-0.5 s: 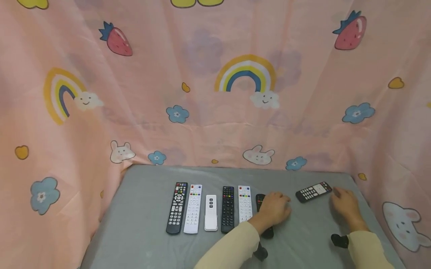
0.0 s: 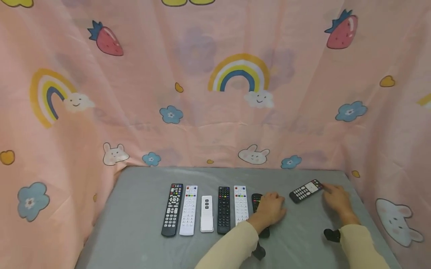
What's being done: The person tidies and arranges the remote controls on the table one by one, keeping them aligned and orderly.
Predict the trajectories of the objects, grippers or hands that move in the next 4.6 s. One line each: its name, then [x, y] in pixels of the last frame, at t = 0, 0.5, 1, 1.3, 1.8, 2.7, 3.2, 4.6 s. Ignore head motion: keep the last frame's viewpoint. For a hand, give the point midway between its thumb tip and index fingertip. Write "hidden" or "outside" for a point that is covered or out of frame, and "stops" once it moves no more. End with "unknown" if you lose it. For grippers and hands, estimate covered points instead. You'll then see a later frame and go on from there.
small black remote with white buttons: [306, 191] [301, 193] [301, 197] [302, 198] [302, 200] [302, 202] [294, 208] [278, 216]
left hand: [290, 203] [291, 202] [293, 208] [294, 209] [296, 211] [298, 215] [296, 226] [282, 236]
right hand: [331, 187] [326, 188] [323, 189] [323, 189] [323, 190] [319, 187] [304, 188] [284, 193]

